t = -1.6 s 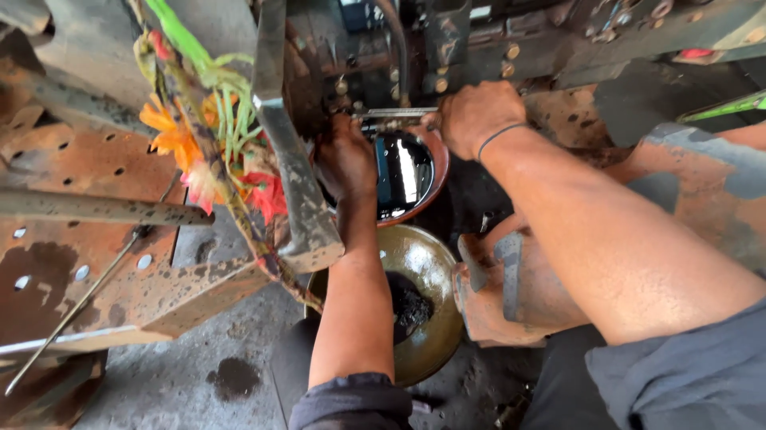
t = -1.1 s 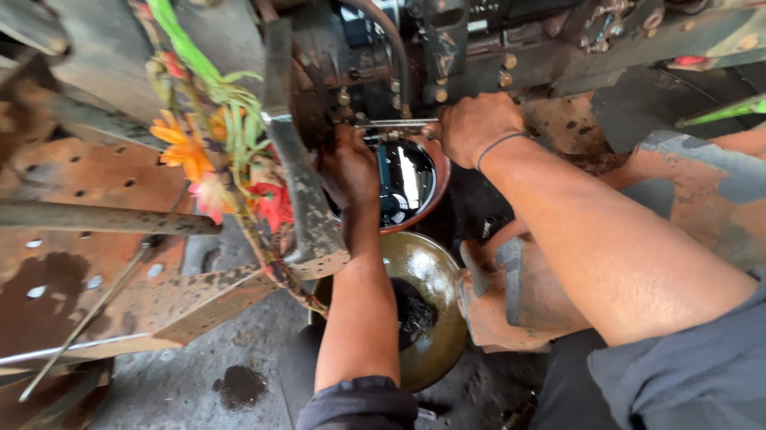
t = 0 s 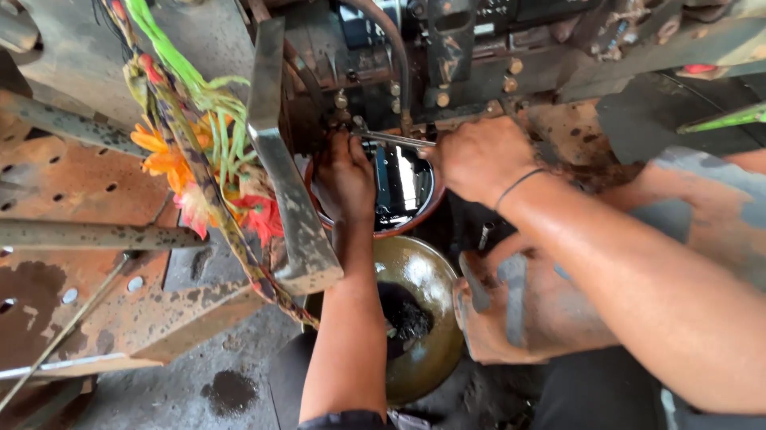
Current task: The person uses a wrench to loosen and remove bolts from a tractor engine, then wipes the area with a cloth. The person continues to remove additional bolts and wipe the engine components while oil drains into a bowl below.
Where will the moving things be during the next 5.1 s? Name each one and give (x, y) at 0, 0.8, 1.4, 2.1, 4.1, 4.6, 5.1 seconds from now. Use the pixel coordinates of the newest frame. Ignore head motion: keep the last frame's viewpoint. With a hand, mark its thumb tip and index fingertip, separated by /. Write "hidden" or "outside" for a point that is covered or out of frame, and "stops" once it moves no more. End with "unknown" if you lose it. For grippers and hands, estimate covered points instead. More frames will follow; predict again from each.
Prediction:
silver ring wrench: (431, 146) (424, 139) (414, 147) (425, 124) (448, 367) hidden hidden
dark blue cloth: hidden hidden hidden hidden outside (435, 391) (343, 135)
left hand: (352, 135)/(346, 131) (351, 131)/(345, 124) (346, 131)/(340, 112) (353, 136)/(346, 134) (340, 138)/(333, 137) (392, 228)/(361, 187) (380, 272)/(360, 240)
right hand: (426, 151)/(461, 159) (426, 147)/(451, 153) (425, 156)/(442, 170) (431, 134)/(455, 137) outside (467, 389)/(438, 383) (314, 144)/(320, 105)

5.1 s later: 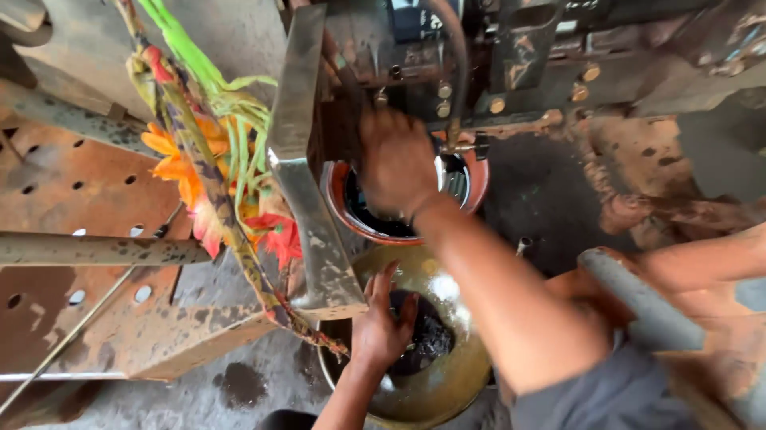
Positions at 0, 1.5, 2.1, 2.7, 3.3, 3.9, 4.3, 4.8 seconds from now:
dark blue cloth: (385, 149) (410, 216) (425, 241) (400, 201) (400, 250) (378, 217) (365, 197) (396, 243)
left hand: (410, 300)/(392, 262) (390, 310)/(383, 306) (384, 311)/(377, 307) (386, 308)/(385, 300) (375, 240)/(386, 232) (345, 159)/(367, 153) (347, 186)/(346, 170) (377, 228)/(393, 218)
right hand: (354, 158)/(364, 115) (417, 212)/(433, 199) (443, 237)/(447, 230) (363, 194)/(407, 160) (446, 253)/(423, 244) (486, 266)/(462, 264) (477, 271)/(454, 273) (453, 282)/(449, 276)

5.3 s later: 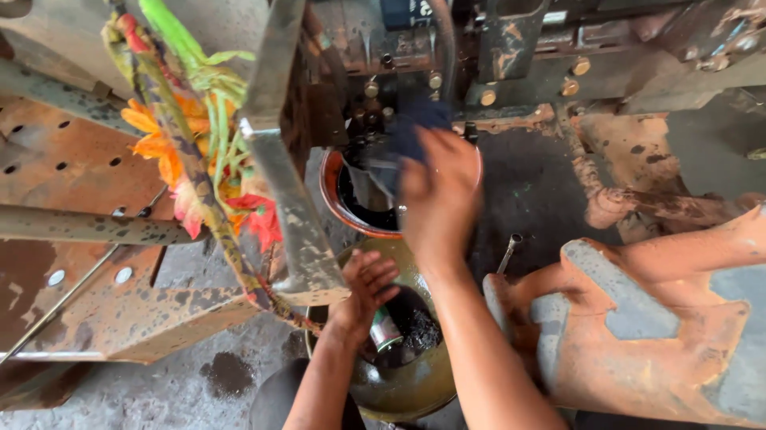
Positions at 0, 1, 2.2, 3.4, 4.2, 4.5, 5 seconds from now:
dark blue cloth: (409, 141) (354, 92) (410, 342) hidden outside outside outside
left hand: (354, 252)/(377, 255) (360, 268)/(371, 276) (383, 303)/(393, 306) outside outside outside outside
right hand: (414, 166)/(424, 136) (329, 161)/(343, 135) (462, 387)/(464, 378) outside outside outside outside

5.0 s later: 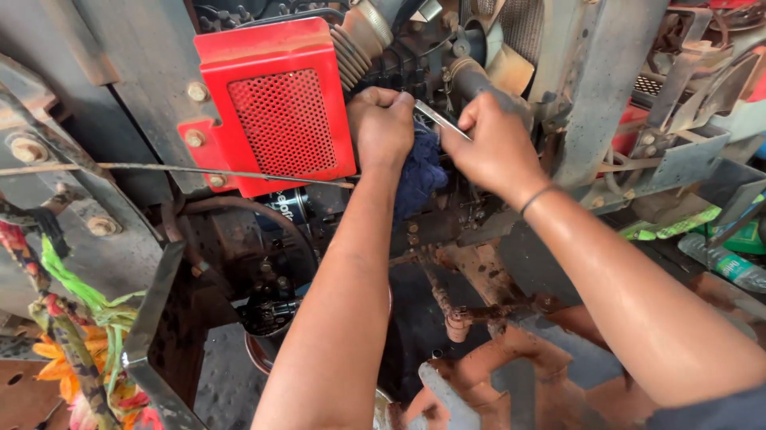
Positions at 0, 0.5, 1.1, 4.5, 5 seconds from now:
silver ring wrench: (455, 130) (481, 140) (489, 104) (472, 118) (486, 110)
left hand: (407, 96)/(398, 103) (413, 101)/(407, 109) (394, 123)/(376, 83) unknown
right hand: (444, 126)/(466, 129) (455, 132)/(487, 152) (464, 107)/(451, 97) (446, 118)/(438, 104) (449, 78)/(448, 93)

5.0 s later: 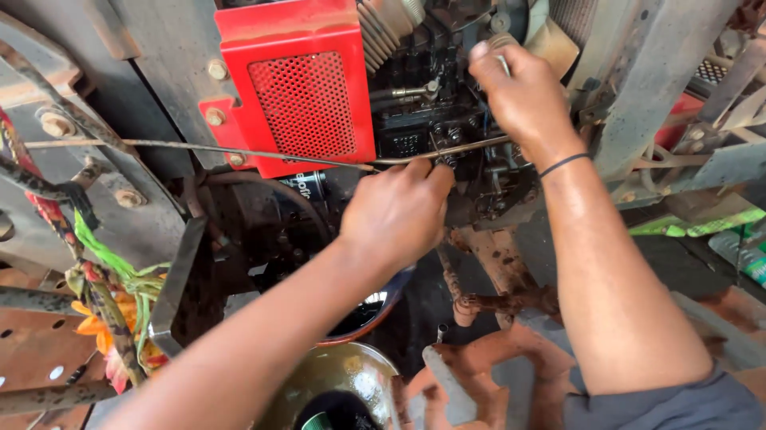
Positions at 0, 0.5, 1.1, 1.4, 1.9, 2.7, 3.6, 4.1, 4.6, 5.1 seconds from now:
silver ring wrench: (517, 90) (534, 113) (530, 76) (510, 127) (510, 126) (497, 152) (528, 84) (529, 92) (522, 104) (471, 114)
dark blue cloth: hidden hidden hidden hidden (258, 291) (247, 287) (254, 282) (256, 283) (260, 276) (276, 298)
left hand: (434, 205)/(430, 195) (417, 204)/(410, 201) (375, 198)/(382, 180) (347, 210)/(346, 201) (326, 221)/(319, 217) (315, 219)/(308, 215) (315, 218)/(301, 217) (318, 219)/(305, 216) (318, 215)/(313, 206) (356, 240)/(350, 207)
right hand: (480, 52)/(478, 68) (465, 73)/(464, 70) (437, 86)/(437, 77) (441, 80)/(442, 84) (441, 82)/(449, 98) (450, 74)/(455, 108) (440, 80)/(458, 93) (440, 75)/(457, 93) (441, 78)/(456, 91) (439, 81)/(431, 111)

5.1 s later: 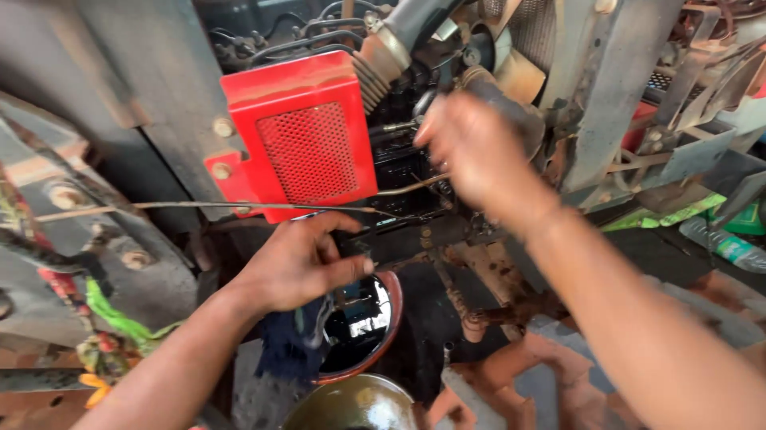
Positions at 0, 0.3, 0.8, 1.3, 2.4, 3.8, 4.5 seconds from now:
silver ring wrench: (461, 143) (356, 252) (323, 243) (340, 250) (324, 241) (412, 224) (518, 149)
dark blue cloth: (293, 340) (292, 358) (376, 285) (407, 149) (401, 122) (409, 295) (506, 200)
left hand: (366, 272)/(355, 241) (368, 275)/(383, 278) (345, 219)/(367, 252) (352, 235)/(367, 269) (333, 226)/(345, 257) (373, 258)/(363, 251) (291, 294)/(296, 287)
right hand: (428, 117)/(423, 143) (338, 255)/(346, 233) (415, 272)/(403, 272) (429, 128)/(411, 113) (415, 127)/(404, 104) (409, 258)/(406, 252) (527, 124)/(519, 176)

